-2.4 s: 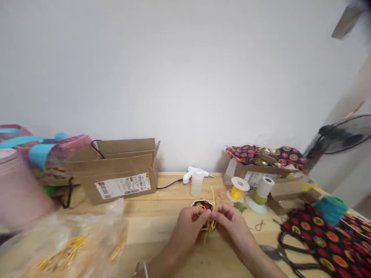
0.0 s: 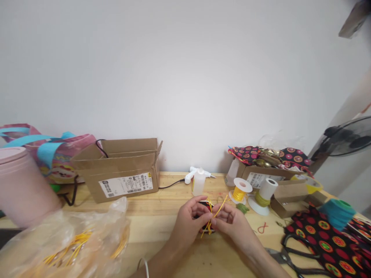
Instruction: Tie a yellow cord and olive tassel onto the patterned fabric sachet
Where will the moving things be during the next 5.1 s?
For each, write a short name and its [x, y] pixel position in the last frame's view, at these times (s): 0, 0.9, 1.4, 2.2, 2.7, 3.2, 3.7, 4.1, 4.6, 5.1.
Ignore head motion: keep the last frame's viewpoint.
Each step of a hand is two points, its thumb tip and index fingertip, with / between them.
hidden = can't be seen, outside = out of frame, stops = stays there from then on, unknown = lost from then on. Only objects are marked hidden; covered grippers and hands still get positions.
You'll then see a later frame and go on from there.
patterned fabric sachet with white trim: [206, 216] [214, 235] [214, 259] [207, 247] [218, 246] [221, 253] [223, 250] [219, 246] [219, 246] [215, 239]
yellow cord: [212, 217] [220, 211] [220, 216] [215, 217] [222, 210] [234, 223] [218, 219] [217, 220] [218, 217] [212, 208]
left hand: [212, 214]/[207, 198] [224, 211]/[227, 221] [221, 222]/[223, 226] [218, 218]/[220, 232] [223, 220]/[222, 231] [224, 238]/[224, 247] [226, 222]/[222, 234] [222, 218]/[221, 233] [222, 215]/[219, 233] [215, 208]/[218, 219]
right hand: [211, 219]/[213, 213] [227, 205]/[228, 202] [221, 209]/[221, 208] [216, 211]/[217, 209] [236, 187]/[228, 188] [233, 191]/[230, 181] [222, 216]/[214, 217] [219, 217]/[216, 218] [221, 211]/[215, 211] [218, 222]/[210, 223]

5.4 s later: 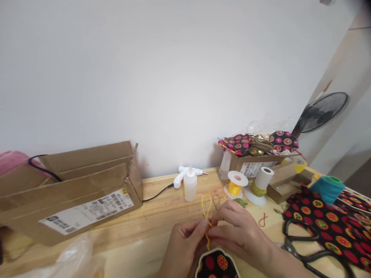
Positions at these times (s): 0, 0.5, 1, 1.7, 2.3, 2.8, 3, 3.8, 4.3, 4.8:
yellow cord: [208, 221] [213, 228] [214, 226] [214, 226] [214, 229] [215, 228] [214, 227] stops
left hand: [209, 219]/[220, 228] [216, 228]/[218, 251] [216, 230]/[223, 245] [214, 228]/[215, 251] [215, 230]/[218, 246] [216, 228]/[219, 245] [217, 228]/[218, 247] [212, 223]/[213, 244] [214, 227]/[217, 241] [212, 225]/[216, 241]
right hand: [213, 237]/[207, 233] [211, 229]/[217, 231] [211, 231]/[221, 230] [216, 215]/[219, 225] [214, 230]/[213, 229] [215, 229]/[214, 231] [215, 230]/[213, 230] [213, 232]/[219, 248] [221, 222]/[220, 225] [214, 223]/[216, 230]

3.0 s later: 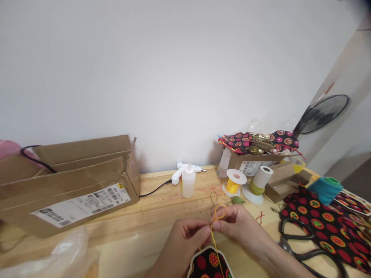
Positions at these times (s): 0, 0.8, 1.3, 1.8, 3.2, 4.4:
right hand: [212, 227]/[210, 226] [210, 228]/[215, 244] [219, 219]/[217, 222] [212, 220]/[213, 227] [212, 213]/[215, 225] [210, 225]/[207, 225]

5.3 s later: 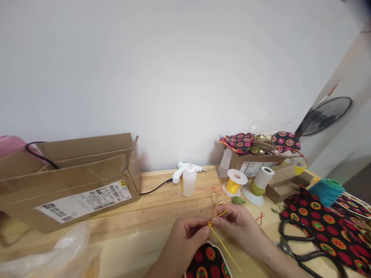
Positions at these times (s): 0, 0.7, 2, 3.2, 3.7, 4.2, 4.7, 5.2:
left hand: [216, 227]/[221, 224] [211, 221]/[210, 244] [210, 220]/[216, 234] [213, 224]/[216, 239] [210, 223]/[212, 234] [214, 225]/[212, 242] [213, 225]/[213, 237] [211, 226]/[214, 233]
right hand: [211, 219]/[214, 225] [212, 218]/[210, 228] [210, 221]/[212, 226] [215, 220]/[214, 233] [214, 218]/[213, 227] [213, 219]/[213, 227] [212, 228]/[210, 227] [211, 223]/[216, 228]

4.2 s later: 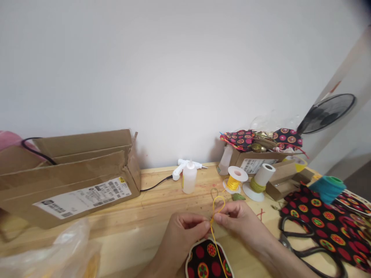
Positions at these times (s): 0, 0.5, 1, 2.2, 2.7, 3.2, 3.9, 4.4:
yellow cord: [212, 220] [211, 222] [212, 223] [209, 219] [209, 216] [212, 222] [206, 211] [207, 218]
left hand: [214, 222]/[212, 238] [213, 221]/[213, 234] [211, 223]/[215, 230] [210, 215]/[212, 228] [210, 215]/[212, 226] [214, 223]/[216, 234] [203, 211]/[203, 223] [208, 216]/[210, 221]
right hand: [213, 216]/[214, 223] [212, 225]/[210, 223] [211, 220]/[216, 225] [210, 223]/[211, 239] [210, 215]/[211, 226] [221, 216]/[217, 219] [210, 219]/[205, 223] [213, 227]/[211, 234]

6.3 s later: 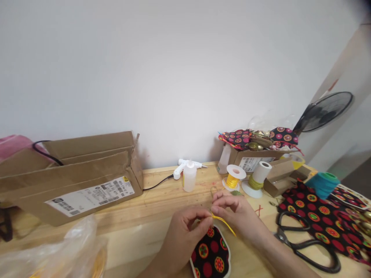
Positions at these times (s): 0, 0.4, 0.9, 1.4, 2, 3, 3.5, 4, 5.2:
yellow cord: [215, 217] [205, 206] [210, 212] [208, 207] [194, 220] [209, 214] [206, 211] [207, 211] [210, 212]
left hand: [212, 217]/[215, 224] [202, 205]/[204, 209] [208, 216]/[215, 219] [206, 210]/[209, 212] [205, 213]/[209, 218] [208, 212]/[212, 216] [209, 213]/[210, 217] [209, 216]/[210, 218] [210, 215]/[214, 216]
right hand: [211, 207]/[211, 213] [208, 212]/[202, 216] [213, 206]/[209, 212] [208, 208]/[205, 214] [209, 214]/[208, 218] [210, 208]/[207, 213] [208, 208]/[206, 210] [209, 214]/[206, 204] [212, 210]/[212, 215]

